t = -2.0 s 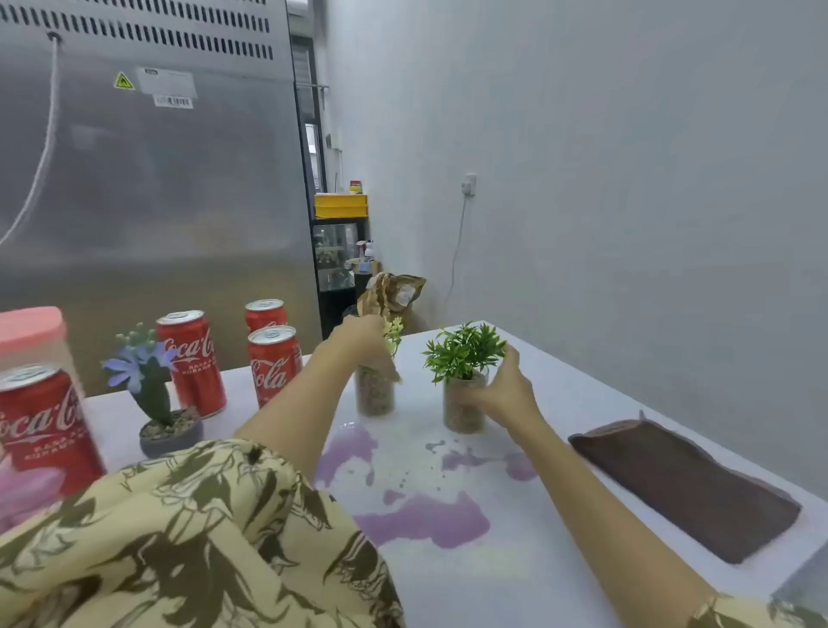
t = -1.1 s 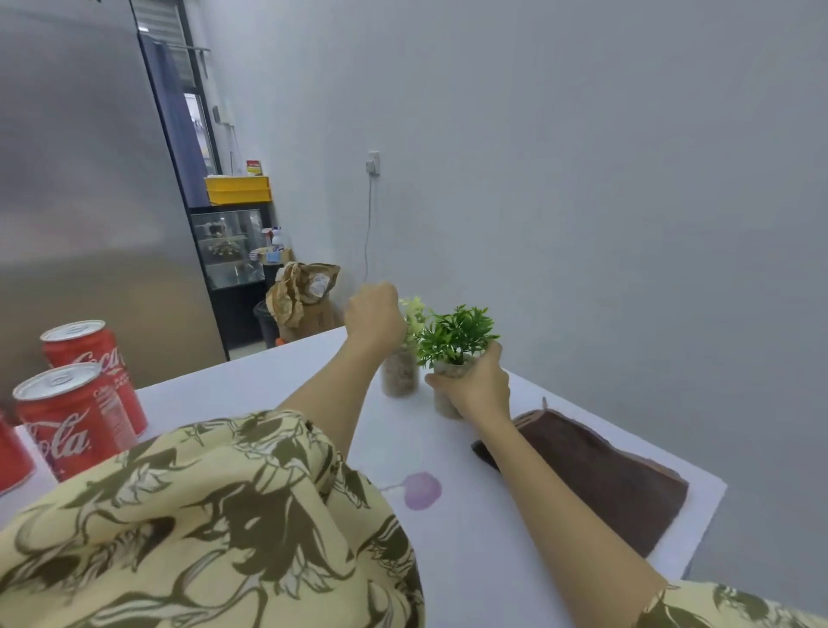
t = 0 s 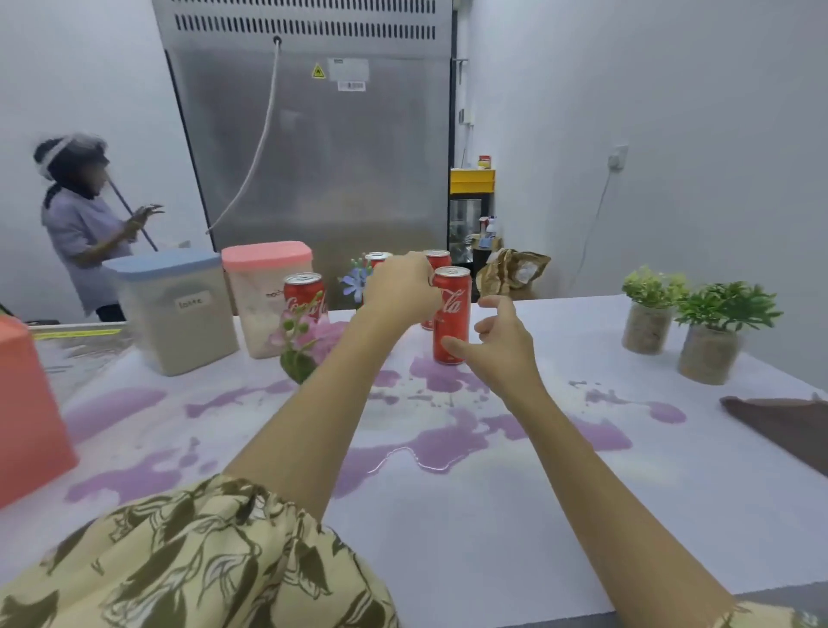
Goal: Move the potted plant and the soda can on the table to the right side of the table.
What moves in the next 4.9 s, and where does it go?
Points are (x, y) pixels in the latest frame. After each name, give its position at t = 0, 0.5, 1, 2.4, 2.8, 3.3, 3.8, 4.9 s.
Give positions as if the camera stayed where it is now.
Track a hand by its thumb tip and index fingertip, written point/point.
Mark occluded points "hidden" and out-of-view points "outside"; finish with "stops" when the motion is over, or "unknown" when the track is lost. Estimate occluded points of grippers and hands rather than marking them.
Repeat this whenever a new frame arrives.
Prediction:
dark green leafy plant in clear pot: (718, 331) (718, 331) (718, 331) (718, 331) (718, 331) (718, 331) (713, 330) (749, 338)
pale yellow-green plant in clear pot: (651, 309) (651, 309) (651, 309) (651, 309) (651, 309) (651, 309) (651, 309) (674, 318)
blue flower in dark grey pot: (358, 285) (358, 285) (358, 285) (471, 188) (591, 261) (619, 291) (624, 283) (624, 283)
pink orchid in white pot: (304, 350) (304, 350) (344, 364) (556, 238) (654, 267) (660, 307) (674, 308) (674, 308)
left hand: (428, 285)/(426, 277) (269, 239)/(290, 235) (285, 301)/(295, 296) (466, 147)/(470, 138) (587, 232)/(593, 230) (612, 279)/(602, 264) (606, 303)/(565, 281) (688, 282)/(697, 290)
right hand: (441, 335)/(476, 299) (274, 402)/(312, 350) (319, 356)/(344, 350) (535, 232)/(554, 232) (631, 262)/(648, 269) (632, 291)/(665, 279) (665, 343)/(748, 327) (720, 358)/(759, 351)

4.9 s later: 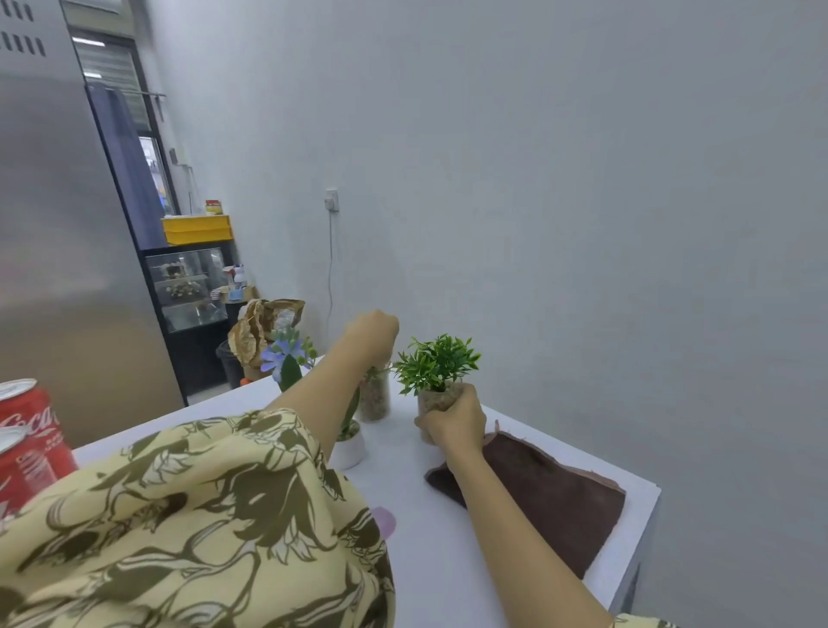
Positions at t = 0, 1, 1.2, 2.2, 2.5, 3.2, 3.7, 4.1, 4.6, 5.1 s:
dark green leafy plant in clear pot: (437, 385) (454, 387) stops
pale yellow-green plant in clear pot: (374, 383) (398, 366) stops
blue flower in dark grey pot: (287, 365) (287, 365) (288, 390) (359, 383) stops
pink orchid in white pot: (347, 430) (347, 430) (335, 398) (400, 403) (402, 410) stops
red Coca-Cola can: (15, 477) (15, 477) (15, 477) (15, 477) (15, 477) (20, 516) (190, 424) (258, 419) (301, 395) (300, 383)
red Coca-Cola can: (28, 417) (28, 417) (28, 417) (28, 417) (28, 417) (28, 417) (20, 451) (118, 404) (225, 383) (238, 391)
left hand: (372, 343)/(384, 348) (239, 363)/(246, 330) (297, 425)/(287, 395) (325, 418)/(305, 368) (131, 385)/(146, 339) outside (56, 432)/outside (152, 382)/(93, 367) (259, 363)/(207, 343) (269, 375)/(228, 356)
right hand: (419, 417)/(447, 396) (289, 448)/(355, 374) (307, 451)/(366, 386) (394, 457)/(411, 436) (159, 485)/(198, 454) outside/(30, 464) (140, 428)/(194, 386) (213, 420)/(260, 384) (263, 400)/(310, 368) (281, 407)/(320, 371)

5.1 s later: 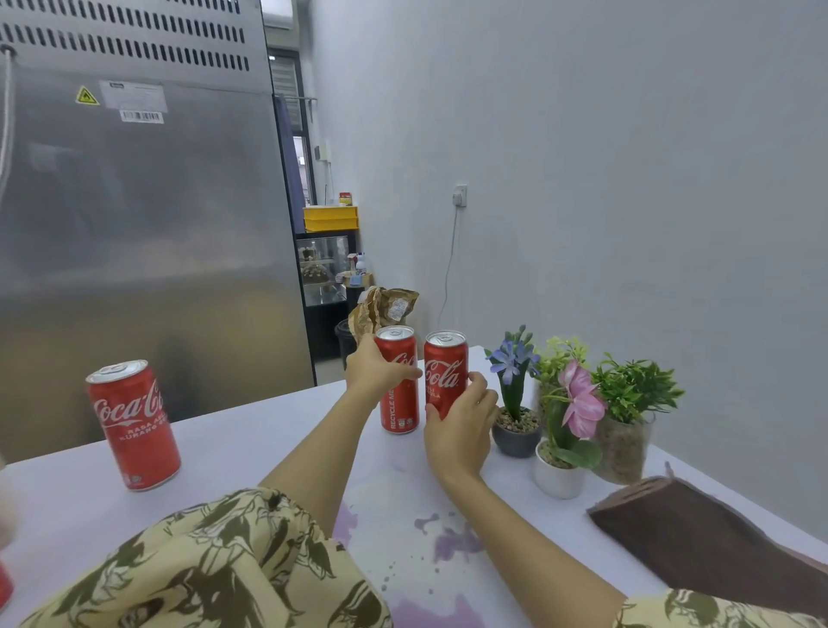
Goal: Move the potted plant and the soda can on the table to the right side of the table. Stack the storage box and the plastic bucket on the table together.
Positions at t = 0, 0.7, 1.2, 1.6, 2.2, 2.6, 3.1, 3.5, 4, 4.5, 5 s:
red Coca-Cola can: (397, 379) (402, 363) stops
red Coca-Cola can: (135, 425) (135, 425) (135, 425) (135, 425) (134, 431) (245, 384) (399, 396) (413, 394) (419, 387) (426, 384) (426, 384)
red Coca-Cola can: outside outside outside outside outside (122, 444) (336, 396) (357, 396) (365, 387) (360, 381) (360, 381)
left hand: (423, 369)/(386, 343) (346, 363)/(315, 328) outside outside outside (145, 426)/(129, 376) (361, 381)/(325, 331) (383, 369)/(359, 334) (386, 368)/(367, 324) (88, 362)/(64, 320) outside
right hand: (432, 402)/(472, 373) (374, 379)/(369, 367) (85, 441)/(108, 411) (52, 423)/(101, 349) (92, 418)/(106, 375) (206, 369)/(234, 323) (365, 381)/(386, 339) (393, 373)/(399, 334) (395, 359)/(408, 316) (181, 333)/(199, 297) outside

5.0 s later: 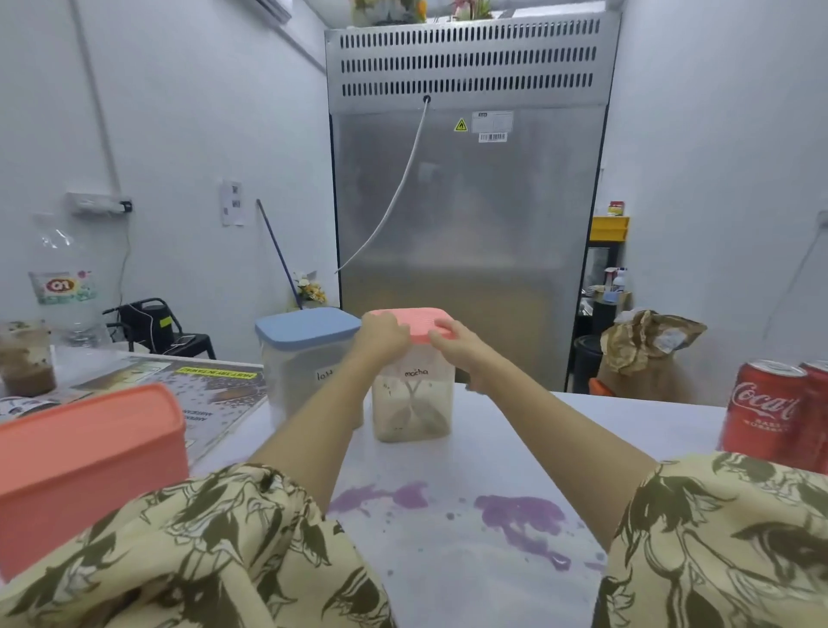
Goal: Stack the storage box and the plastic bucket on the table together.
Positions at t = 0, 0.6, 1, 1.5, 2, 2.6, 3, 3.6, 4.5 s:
clear mocha container with pink lid: (413, 375) (536, 354) (632, 389) stops
clear latte container with blue lid: (310, 365) (310, 365) (310, 365) (310, 365) (310, 365) (330, 374) (451, 371) (517, 376) (519, 380)
coral plastic lidded container: (88, 469) (88, 469) (88, 469) (88, 469) (88, 469) (88, 469) (88, 469) (88, 469) (146, 494)
left hand: (400, 322)/(390, 331) (528, 306)/(524, 314) (638, 338)/(626, 356) (582, 315)/(564, 304) (318, 321)/(305, 302) (311, 330)/(302, 321) (432, 332)/(432, 332) (490, 329)/(495, 342) (66, 425)/(59, 383)
right hand: (431, 329)/(435, 318) (572, 304)/(564, 301) (680, 345)/(669, 335) (633, 304)/(638, 276) (397, 311)/(400, 301) (361, 322)/(356, 322) (469, 328)/(476, 319) (542, 338)/(548, 324) (146, 376)/(157, 351)

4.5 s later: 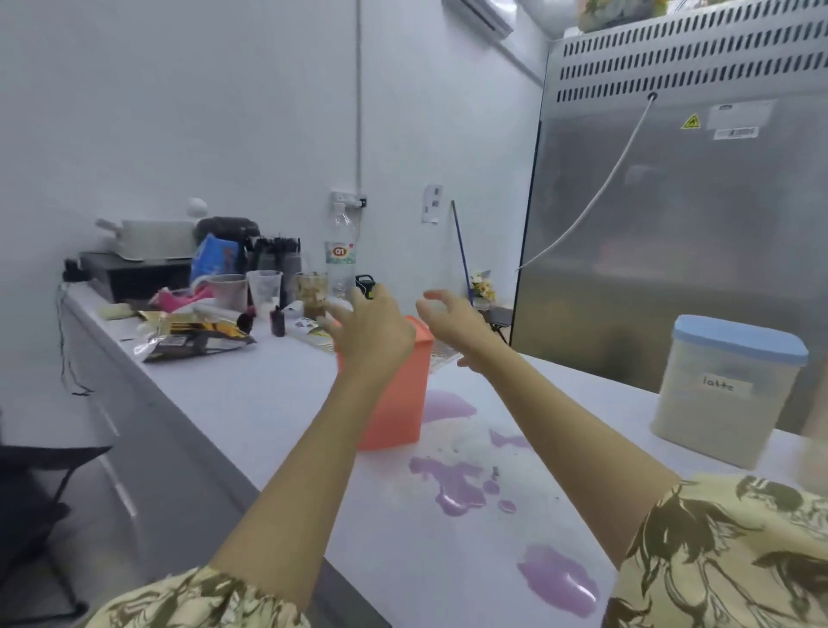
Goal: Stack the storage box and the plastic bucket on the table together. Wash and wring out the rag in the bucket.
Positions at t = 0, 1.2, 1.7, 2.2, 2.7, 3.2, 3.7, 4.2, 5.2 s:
coral plastic lidded container: (392, 386) outside outside outside outside hidden hidden hidden hidden
left hand: (384, 319)/(378, 297) outside outside outside outside unknown
right hand: (424, 301)/(425, 290) outside outside outside unknown

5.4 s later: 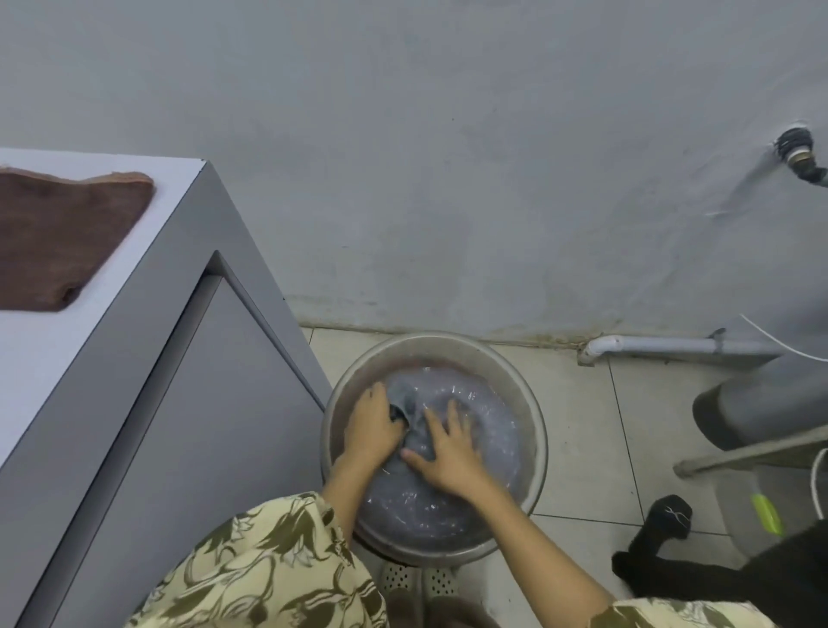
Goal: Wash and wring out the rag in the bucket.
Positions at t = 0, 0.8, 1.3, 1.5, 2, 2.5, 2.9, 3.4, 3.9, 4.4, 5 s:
grey-blue rag: (417, 425) (422, 387) (419, 442) (425, 448) (417, 397) (412, 390) (421, 426) (427, 390) (414, 403) (429, 423) (422, 403)
left hand: (401, 415)/(390, 400) (388, 344)/(371, 334) (400, 422)/(404, 380) (407, 425)/(408, 380) (407, 348)/(418, 338) unknown
right hand: (401, 448)/(427, 404) (462, 340)/(447, 351) (433, 432)/(428, 405) (436, 457)/(437, 411) (423, 412)/(427, 419) (404, 381)/(411, 401) (420, 364)/(412, 388) (434, 360)/(437, 356) (399, 372)/(419, 407) (459, 365)/(437, 370) (403, 403)/(411, 370)

